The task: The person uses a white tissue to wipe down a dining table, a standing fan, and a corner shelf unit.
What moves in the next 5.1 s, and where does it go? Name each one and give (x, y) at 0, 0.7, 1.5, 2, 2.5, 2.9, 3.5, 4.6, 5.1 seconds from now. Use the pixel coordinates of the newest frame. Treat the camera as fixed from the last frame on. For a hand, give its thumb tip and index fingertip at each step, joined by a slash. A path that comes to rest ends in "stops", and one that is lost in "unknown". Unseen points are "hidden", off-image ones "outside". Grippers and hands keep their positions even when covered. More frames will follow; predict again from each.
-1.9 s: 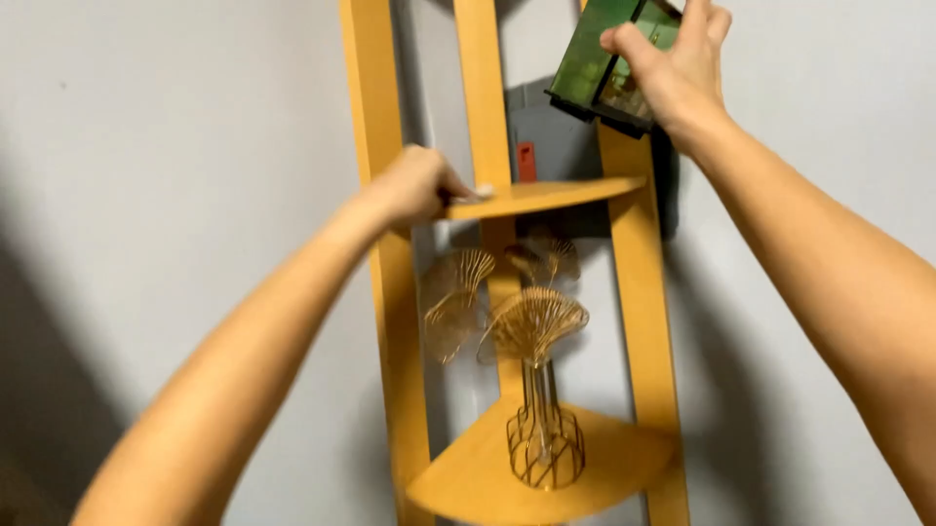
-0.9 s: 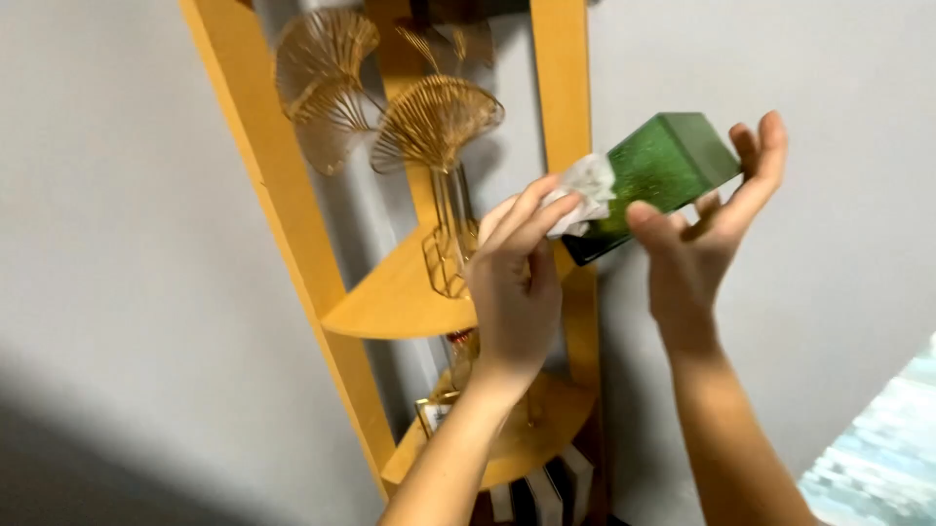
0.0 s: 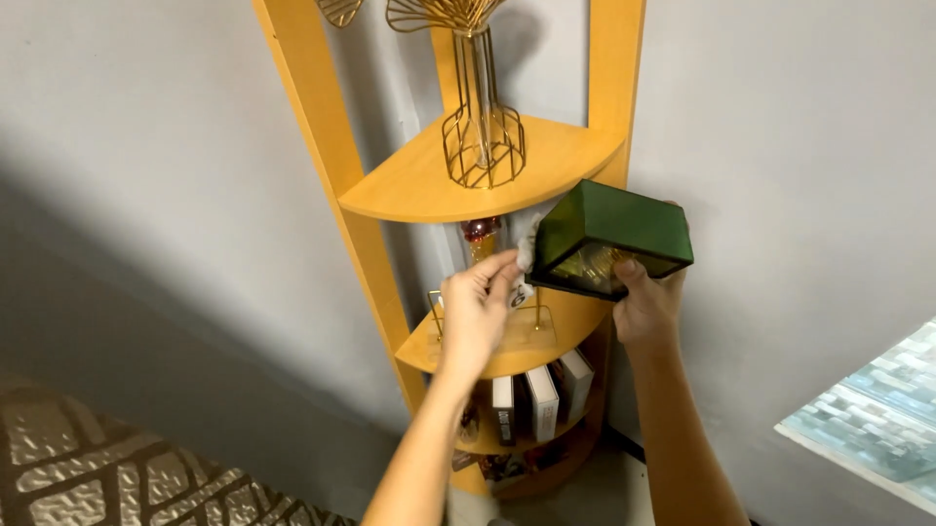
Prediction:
green display box with miniature pagoda: (608, 241) (595, 276) (586, 272) (578, 278) (593, 254) (567, 264) (557, 268) (537, 301) (535, 298)
white tissue: (525, 254) (506, 256) (500, 281) (473, 283) (481, 296) (507, 293) (486, 308) (509, 287) (447, 287)
left hand: (511, 265)/(518, 248) (488, 274)/(494, 255) (505, 284)/(503, 269) (478, 279)/(469, 261) (480, 291)/(480, 274) (516, 310)/(510, 293) (489, 329)/(495, 296) (497, 315)/(517, 288) (442, 300)/(449, 280)
right hand: (623, 260)/(654, 211) (594, 300)/(630, 238) (590, 295)/(623, 233) (582, 300)/(612, 235) (605, 274)/(636, 232) (574, 279)/(623, 248) (548, 283)/(603, 246) (511, 327)/(564, 279) (536, 306)/(566, 269)

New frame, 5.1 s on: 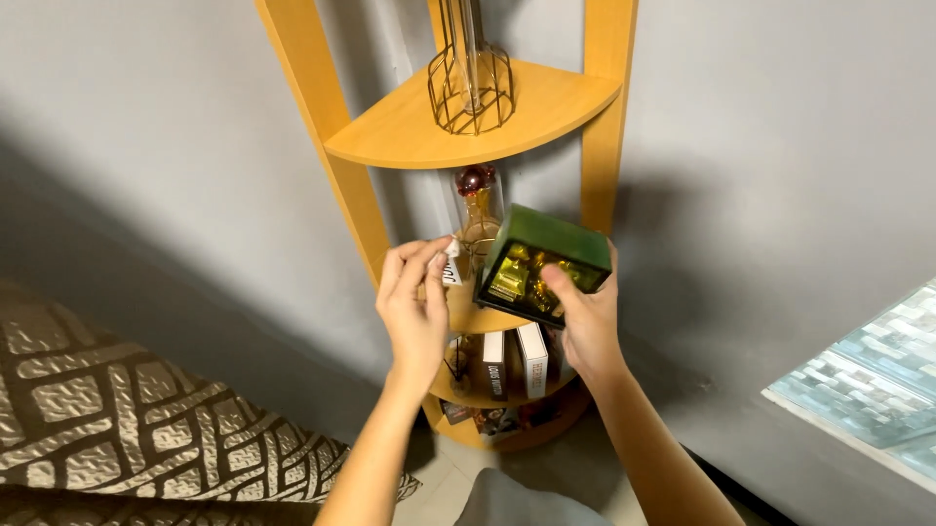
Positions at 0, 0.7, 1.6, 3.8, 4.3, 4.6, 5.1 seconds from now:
green display box with miniature pagoda: (541, 264) (505, 267) (531, 281) outside outside hidden hidden
white tissue: (450, 250) (455, 308) (568, 304) hidden outside (432, 122) (441, 116)
left hand: (445, 262)/(452, 242) (439, 288)/(442, 273) (554, 347)/(571, 303) outside outside (419, 113)/(416, 84) (432, 135)/(428, 102)
right hand: (541, 273)/(576, 236) (518, 311)/(561, 236) (540, 303)/(588, 249) outside unknown

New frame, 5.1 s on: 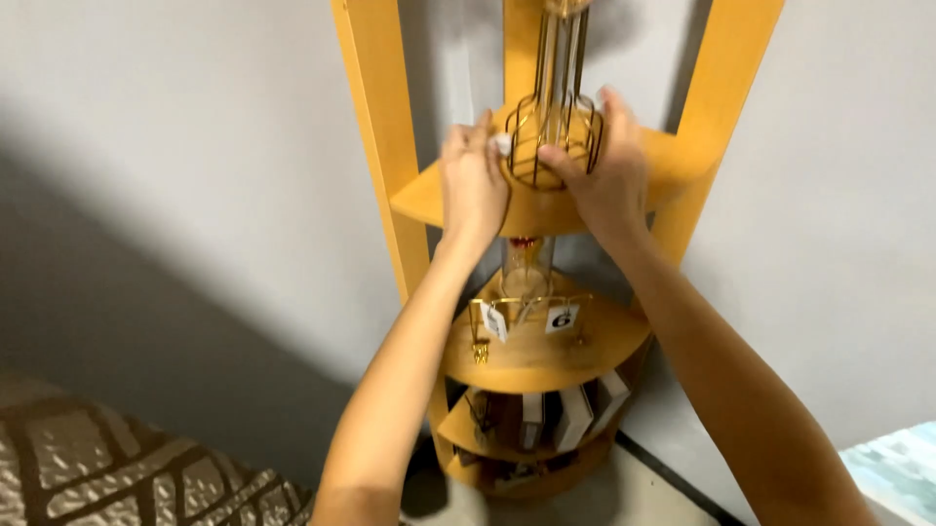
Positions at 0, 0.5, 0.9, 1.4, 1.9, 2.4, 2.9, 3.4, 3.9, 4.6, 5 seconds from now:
white tissue: (500, 145) (436, 378) (446, 373) (477, 384) (481, 379) (430, 393) outside outside hidden outside outside
wooden flip calendar with gold frame: (528, 330) (528, 330) (526, 347) (529, 352) (537, 368) (481, 370) outside outside outside outside hidden
left hand: (489, 164)/(487, 129) (431, 378)/(426, 365) (441, 374)/(436, 358) (472, 380)/(464, 343) (478, 370)/(479, 362) (420, 380)/(419, 372) outside outside unknown
right hand: (550, 148)/(603, 100) (561, 307)/(566, 285) (548, 314)/(548, 301) (585, 349)/(585, 340) (599, 369)/(599, 365) (558, 352)/(554, 345) (447, 427)/(440, 420) outside outside outside (513, 474)/(503, 441)

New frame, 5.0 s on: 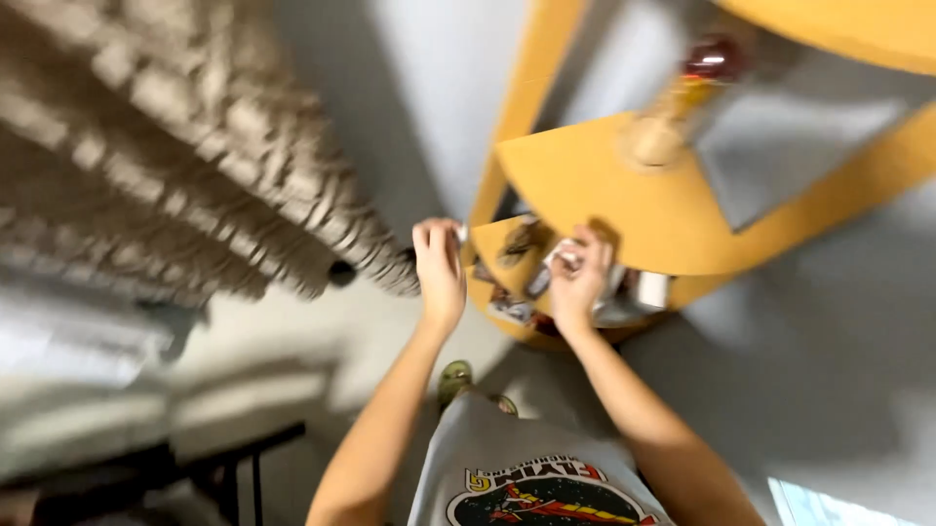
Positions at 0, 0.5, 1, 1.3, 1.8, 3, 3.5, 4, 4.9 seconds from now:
white tissue: (459, 234) (522, 158) (551, 167) (621, 263) (692, 307) hidden hidden hidden (704, 166)
red and gold rose in glass dome: (680, 102) (692, 119) (746, 159) (816, 252) (842, 265) (851, 320) (843, 321) (874, 354) (853, 371)
left hand: (446, 238)/(451, 228) (512, 182)/(522, 158) (538, 192)/(552, 176) (600, 261)/(634, 248) (644, 319)/(693, 308) (644, 241)/(648, 238) (564, 161)/(568, 161) (638, 223)/(643, 213) (704, 166)/(697, 170)
right hand: (555, 259)/(570, 229) (659, 135)/(746, 123) (694, 181)/(767, 181) (753, 264)/(806, 263) (807, 266)/(825, 267) (781, 333)/(846, 362) (770, 333)/(854, 356) (789, 359)/(873, 379) (769, 377)/(842, 396)

